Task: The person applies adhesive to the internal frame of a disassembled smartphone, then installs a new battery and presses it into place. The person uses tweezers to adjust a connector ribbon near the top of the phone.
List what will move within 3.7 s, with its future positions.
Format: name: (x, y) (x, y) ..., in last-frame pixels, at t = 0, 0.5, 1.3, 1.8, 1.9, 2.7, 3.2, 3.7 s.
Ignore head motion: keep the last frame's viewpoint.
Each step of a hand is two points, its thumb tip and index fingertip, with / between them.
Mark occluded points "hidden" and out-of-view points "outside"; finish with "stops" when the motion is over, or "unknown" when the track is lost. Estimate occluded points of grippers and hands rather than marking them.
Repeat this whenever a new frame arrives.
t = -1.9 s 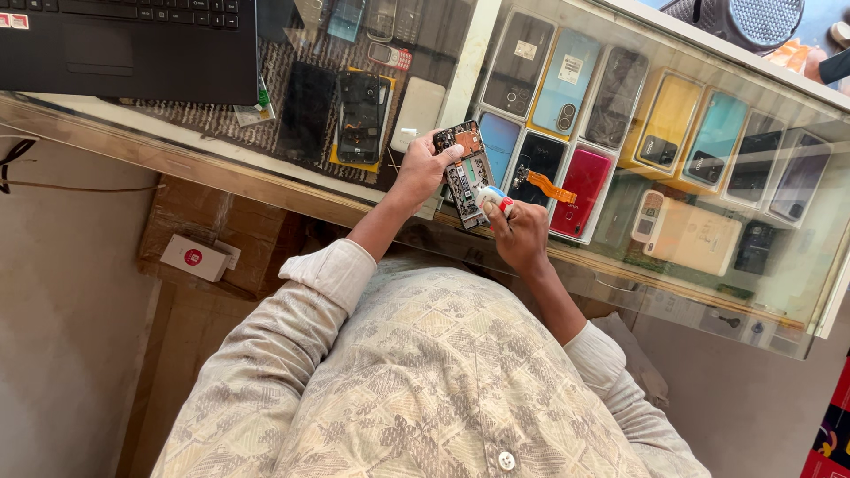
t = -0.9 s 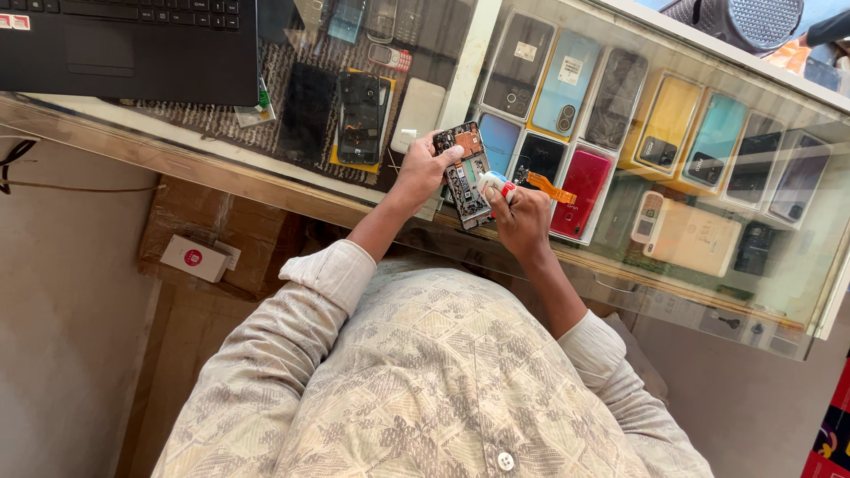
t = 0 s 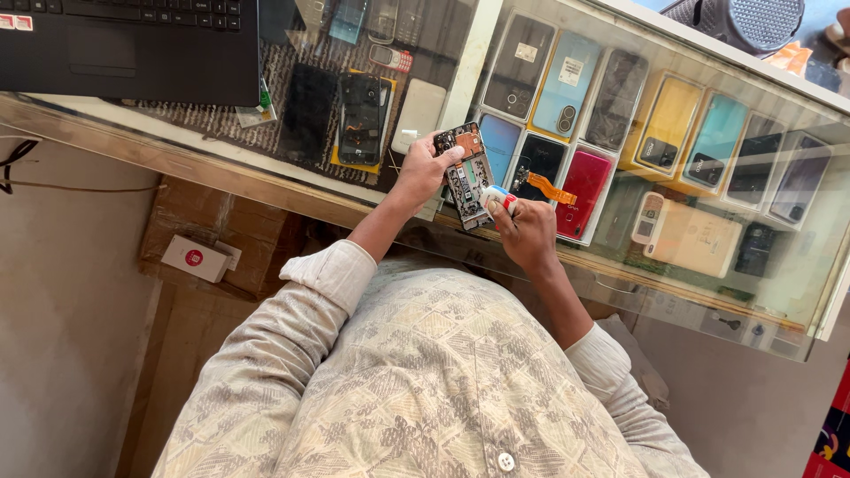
disassembled smartphone: (466, 175) (468, 174) (469, 193) (470, 180) stops
white glue bottle with red base: (499, 199) (534, 202) (538, 216) (540, 219) (528, 213) (551, 208) (552, 213) (552, 215)
small white glue cap: (408, 135) (408, 135) (408, 135) (408, 135) (397, 142) (504, 183) (508, 191) (508, 195)
left hand: (463, 147)/(465, 142) (457, 145)/(448, 135) (444, 170)/(419, 146) (395, 145)/(388, 127) (392, 144)/(389, 135) (491, 190)/(501, 172) (493, 195)/(502, 178) (495, 198)/(503, 180)
right hand: (490, 203)/(495, 214) (535, 198)/(526, 211) (545, 215)/(531, 225) (539, 226)/(524, 219) (515, 222)/(516, 208) (555, 214)/(532, 191) (554, 222)/(534, 199) (552, 222)/(533, 200)

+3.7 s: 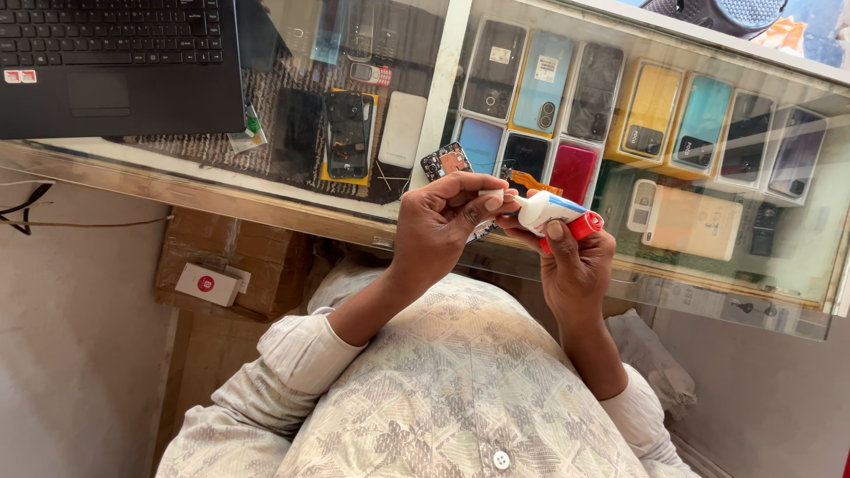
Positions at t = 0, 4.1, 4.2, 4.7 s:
white glue bottle with red base: (556, 215) (582, 163) (581, 162) (585, 155)
small white glue cap: (491, 197) (557, 158) (557, 156) (560, 151)
right hand: (557, 222)/(537, 200) (540, 183)/(553, 169) (539, 180)/(550, 164) (511, 202)/(514, 199)

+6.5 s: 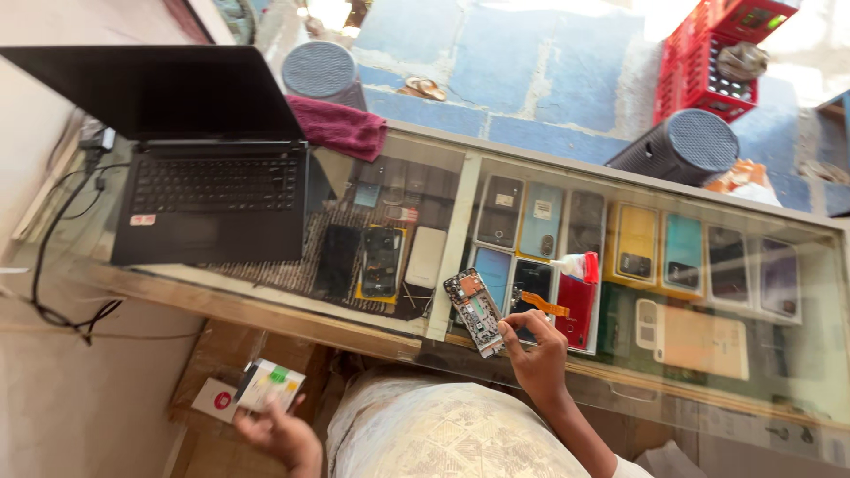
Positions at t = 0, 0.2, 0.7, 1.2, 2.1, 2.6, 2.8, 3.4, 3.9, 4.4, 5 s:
white phone battery with green sticker: (270, 389) (352, 341) (506, 317) (517, 318) (515, 322) (517, 325) (517, 327) (510, 320) (515, 321) (506, 316) (493, 317)
left hand: (271, 393)/(252, 392) (345, 354)/(333, 338) (502, 324)/(507, 307) (518, 338)/(520, 318) (516, 340)/(515, 311) (520, 341)/(519, 304) (519, 342)/(521, 305) (511, 334)/(510, 308) (515, 336)/(514, 309) (506, 324)/(507, 314) (481, 318)/(489, 309)
right hand: (502, 324)/(507, 324) (490, 322)/(495, 318) (524, 312)/(531, 306) (529, 319)/(539, 310) (529, 321)/(538, 305) (530, 316)/(535, 308) (531, 319)/(538, 316) (523, 322)/(530, 309) (527, 317)/(536, 318) (527, 330)/(536, 331) (545, 342)/(549, 347)

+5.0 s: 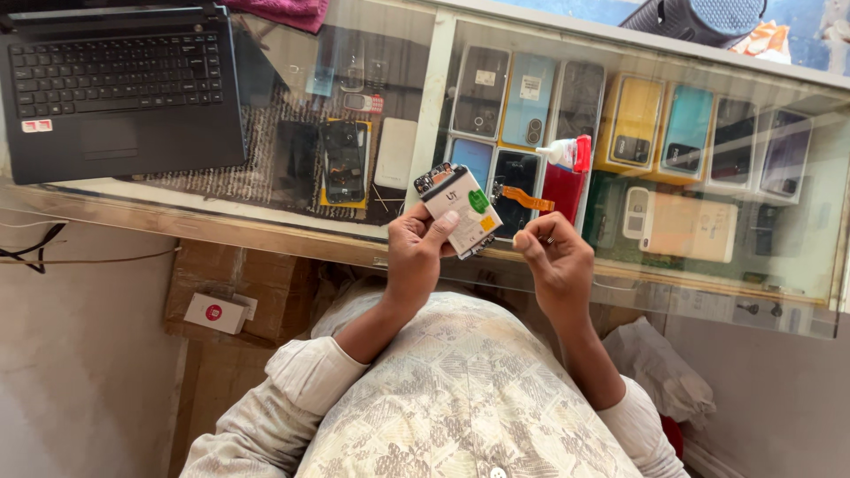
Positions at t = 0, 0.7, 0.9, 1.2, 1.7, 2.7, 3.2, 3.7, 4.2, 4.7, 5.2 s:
white phone battery with green sticker: (462, 211) (462, 221) (464, 223) (474, 225) (478, 227) (476, 228) (478, 230) (456, 223) (437, 218) (440, 231) (471, 239)
left hand: (451, 214)/(461, 204) (449, 221)/(462, 212) (453, 223)/(464, 216) (467, 227)/(477, 220) (472, 232)/(482, 228) (460, 222)/(480, 221) (461, 232)/(479, 229) (441, 226)/(457, 219) (420, 217)/(438, 213) (408, 222)/(435, 230) (425, 229)/(443, 226)
right hand: (522, 234)/(526, 239) (540, 242)/(560, 242) (561, 225)/(568, 227) (498, 240)/(502, 236) (488, 241)/(487, 230) (486, 242)/(488, 223) (495, 238)/(499, 237) (543, 244)/(544, 243) (552, 244)/(563, 236) (439, 261)/(459, 233) (463, 258)/(483, 231)

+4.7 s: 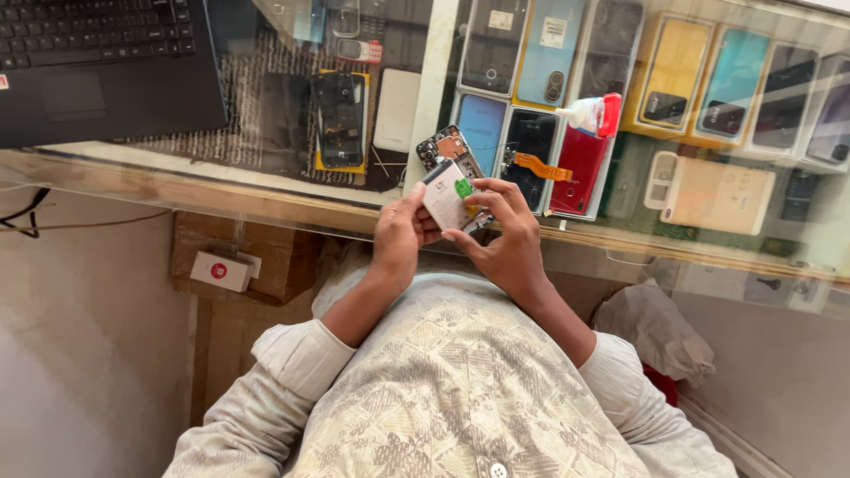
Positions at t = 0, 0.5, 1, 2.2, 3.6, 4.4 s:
disassembled smartphone: (452, 162) (452, 162) (452, 162) (442, 173) (441, 176) (453, 184)
white phone battery with green sticker: (450, 197) (485, 205) (474, 196) (473, 195) (475, 193) (483, 205)
left hand: (415, 186)/(445, 194) (434, 193)/(454, 190) (427, 154)/(425, 130) (446, 182)/(435, 132) (447, 190)/(438, 132) (475, 199)/(474, 178)
right hand: (449, 231)/(471, 200) (476, 226)/(498, 196) (466, 217)/(487, 183) (455, 216)/(479, 182) (457, 215)/(495, 175) (484, 201)/(488, 186)

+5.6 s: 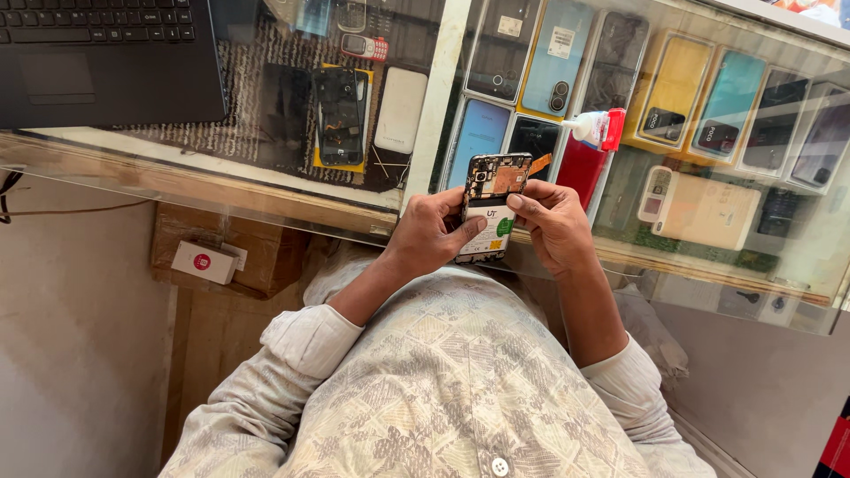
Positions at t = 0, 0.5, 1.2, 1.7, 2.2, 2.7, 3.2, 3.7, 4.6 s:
disassembled smartphone: (490, 207) (491, 209) (492, 211) (489, 211) (495, 217) (494, 218) (495, 221) (489, 223) (488, 256)
white phone battery with green sticker: (487, 228) (488, 229) (489, 231) (486, 232) (492, 237) (491, 238) (492, 242) (493, 247) (496, 283)
left hand: (486, 222)/(488, 205) (487, 223)/(486, 208) (488, 228)/(489, 207) (486, 228)/(488, 206) (486, 234)/(487, 212) (487, 237)/(487, 214) (489, 239)/(490, 215) (485, 237)/(488, 217) (508, 248)/(512, 237)
right hand: (516, 196)/(509, 191) (516, 196)/(510, 191) (516, 199)/(507, 189) (515, 202)/(509, 193) (516, 209)/(507, 194) (515, 209)/(507, 195) (516, 209)/(505, 192) (517, 221)/(506, 205) (514, 280)/(513, 260)

